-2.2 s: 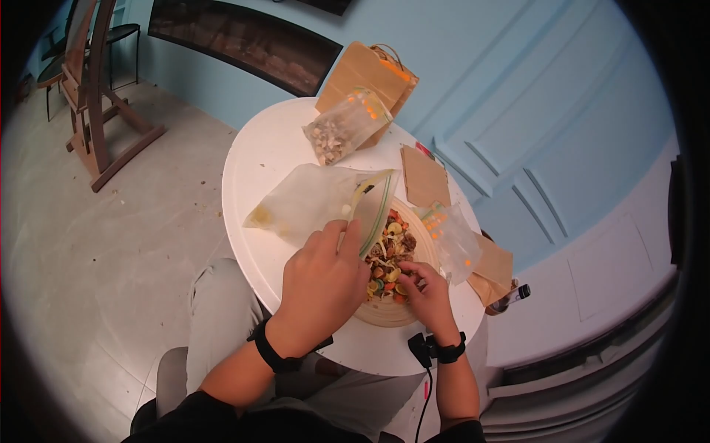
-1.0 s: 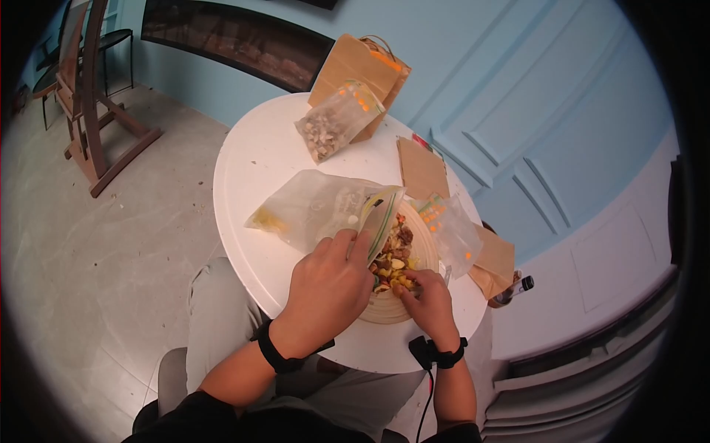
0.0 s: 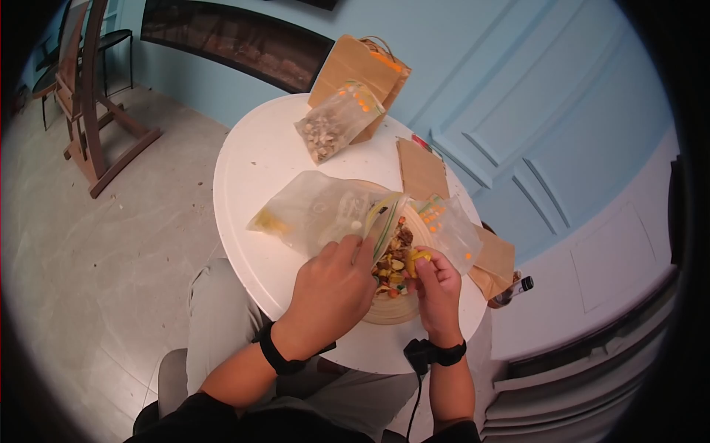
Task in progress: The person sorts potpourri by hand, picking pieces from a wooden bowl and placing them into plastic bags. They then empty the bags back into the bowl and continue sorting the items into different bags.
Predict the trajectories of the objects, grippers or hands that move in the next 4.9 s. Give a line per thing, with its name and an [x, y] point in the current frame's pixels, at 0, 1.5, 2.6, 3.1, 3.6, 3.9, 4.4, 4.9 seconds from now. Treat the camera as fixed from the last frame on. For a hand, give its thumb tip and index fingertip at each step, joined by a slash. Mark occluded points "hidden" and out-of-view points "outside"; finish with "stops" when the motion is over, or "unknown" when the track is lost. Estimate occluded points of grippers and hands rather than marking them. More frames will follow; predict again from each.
yellow potpourri piece: hidden hidden hidden [400, 276] [402, 238] hidden hidden hidden
left hand: [364, 274]/[369, 243] [355, 265]/[359, 228] [353, 264]/[357, 233] [356, 267]/[360, 239] [366, 275]/[371, 244] [370, 274]/[374, 238] [356, 260]/[357, 224] [357, 263]/[359, 228]
right hand: [418, 259]/[412, 250] [397, 287]/[400, 276] [416, 268]/[422, 250] [402, 282]/[406, 275] [401, 254]/[405, 246] [374, 244]/[379, 232] [407, 255]/[414, 256] [400, 270]/[405, 266]

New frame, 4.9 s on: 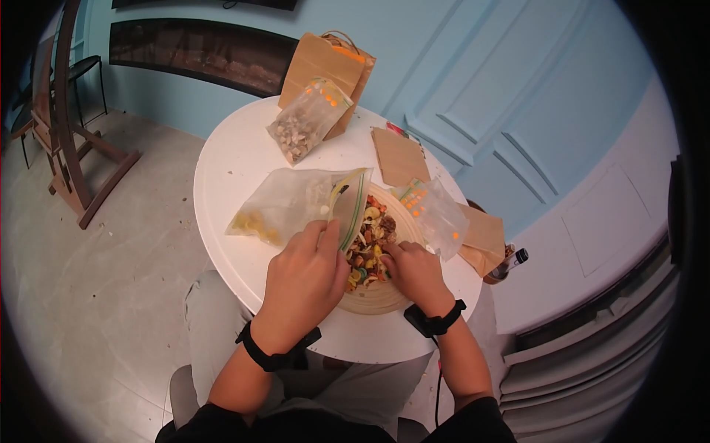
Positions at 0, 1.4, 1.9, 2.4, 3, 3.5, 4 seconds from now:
clear zip bag with green seal and yellow pieces: [302, 205] [300, 205] [290, 195] [283, 193] [287, 195] [288, 199] [295, 198]
left hand: [338, 257]/[335, 222] [340, 261]/[339, 229] [321, 248]/[316, 214] [312, 237]/[308, 205] [318, 242]/[312, 212] [321, 245]/[318, 218] [324, 247]/[320, 213]
right hand: [386, 259]/[391, 254] [404, 244]/[402, 244] [372, 239]/[370, 227] [356, 280]/[358, 269] [366, 276]/[366, 267] [380, 257]/[383, 240] [361, 226]/[362, 213]

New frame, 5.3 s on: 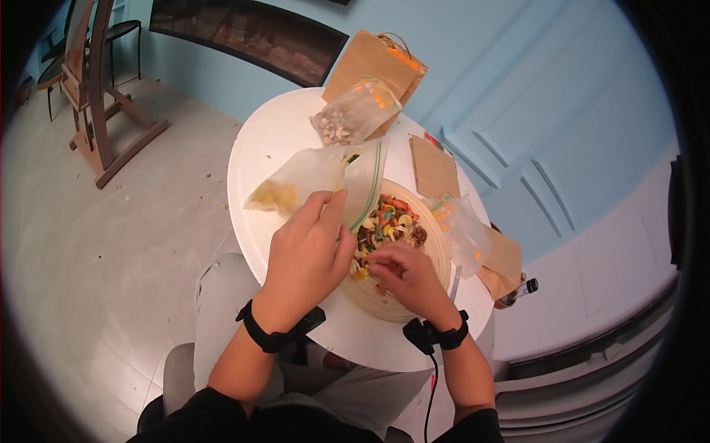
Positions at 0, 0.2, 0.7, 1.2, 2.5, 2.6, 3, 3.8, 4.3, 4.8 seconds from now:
clear zip bag with green seal and yellow pieces: [322, 179] [321, 181] [323, 195] [354, 190] [360, 183] stops
yellow potpourri piece: hidden hidden hidden hidden [402, 219] [410, 215] [409, 205] hidden hidden hidden
yellow potpourri piece: hidden hidden hidden hidden hidden hidden hidden [376, 222] [392, 210] hidden
left hand: [344, 231]/[344, 197] [346, 233]/[347, 199] [358, 254]/[363, 227] [351, 240]/[360, 207] [347, 231]/[354, 200] [348, 232]/[354, 200] [350, 238]/[356, 206] [344, 228]/[349, 196] [350, 237]/[356, 205] [342, 231]/[348, 196]
right hand: [375, 267]/[373, 253] [367, 282]/[368, 271] [399, 277]/[406, 274] [393, 215]/[392, 211] [401, 234]/[389, 228] [409, 226]/[396, 222] [411, 212]/[396, 204] [381, 263]/[384, 255] [398, 226]/[393, 220] [361, 263]/[357, 247]

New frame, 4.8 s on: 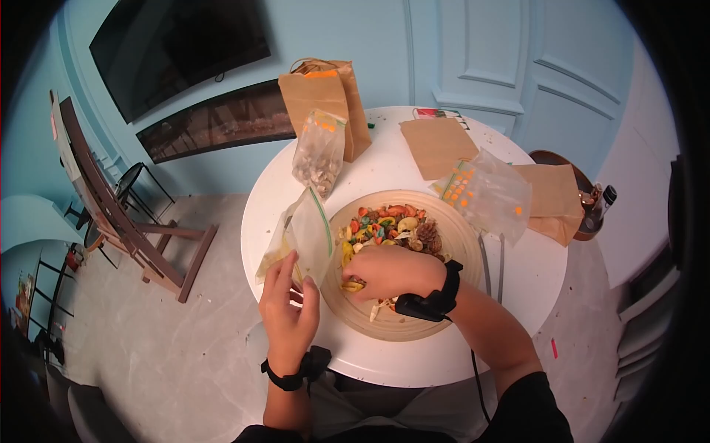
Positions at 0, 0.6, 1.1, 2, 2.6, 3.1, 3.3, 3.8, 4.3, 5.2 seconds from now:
oblong yellow potpourri piece: [353, 285] [338, 250] hidden hidden hidden hidden hidden hidden hidden hidden
yellow potpourri piece: hidden hidden [347, 266] [348, 232] hidden hidden hidden hidden hidden hidden
yellow potpourri piece: hidden hidden hidden hidden hidden [370, 232] [336, 243] hidden hidden hidden
left hand: [306, 281]/[296, 251] [315, 284]/[305, 254] [311, 283]/[301, 251] [316, 285]/[306, 254] [308, 281]/[292, 251] [317, 284]/[306, 253] stops
right hand: [356, 295]/[351, 279] [350, 267]/[350, 251] [352, 282]/[345, 262] [345, 228]/[345, 222] [394, 246]/[387, 237] [379, 243]/[378, 236] [354, 249]/[349, 241] [390, 247]/[385, 236] [377, 236]/[374, 230] [392, 253]/[381, 245]

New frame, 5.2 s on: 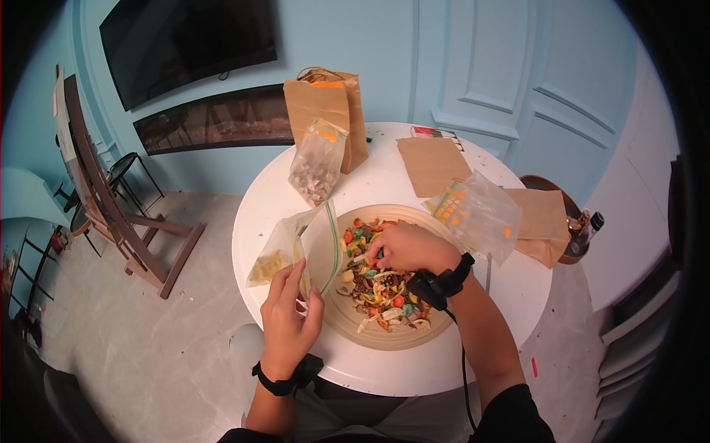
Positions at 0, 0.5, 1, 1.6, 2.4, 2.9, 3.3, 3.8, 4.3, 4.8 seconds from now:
orange potpourri piece: hidden hidden hidden hidden hidden hidden [374, 248] [356, 241] hidden hidden
right hand: [383, 265]/[373, 257] [368, 258]/[373, 248] [372, 269]/[372, 260] [371, 240]/[374, 240] [343, 237]/[338, 233] [384, 251]/[380, 236] [376, 250]/[379, 245] [360, 239]/[352, 236] [370, 262]/[362, 256] [375, 265]/[377, 264]

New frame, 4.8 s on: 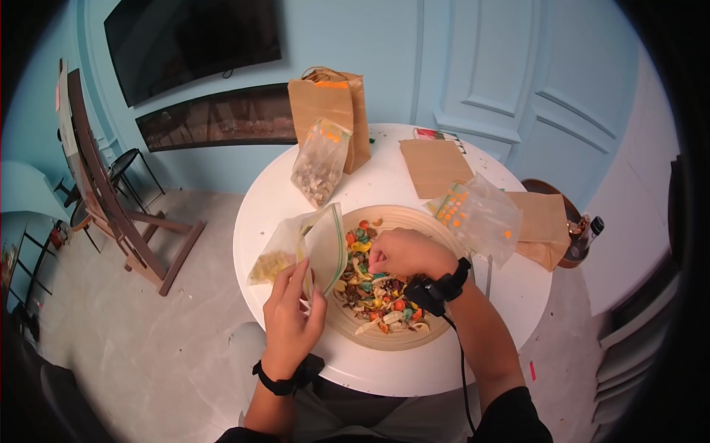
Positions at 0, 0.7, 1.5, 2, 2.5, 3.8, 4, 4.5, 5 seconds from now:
clear zip bag with green seal and yellow pieces: [301, 245] [301, 244] [272, 250] [268, 253] stops
left hand: [318, 290]/[307, 260] [319, 290]/[309, 259] [291, 287]/[280, 257] [302, 287]/[293, 262] [301, 283]/[289, 257] stops
right hand: [377, 266]/[379, 265] [374, 266]/[382, 259] [360, 247]/[360, 244] [358, 241]/[355, 246] [334, 237]/[329, 228] [404, 269]/[402, 250] [384, 297]/[381, 273] [402, 264]/[398, 244] [393, 283]/[400, 267]

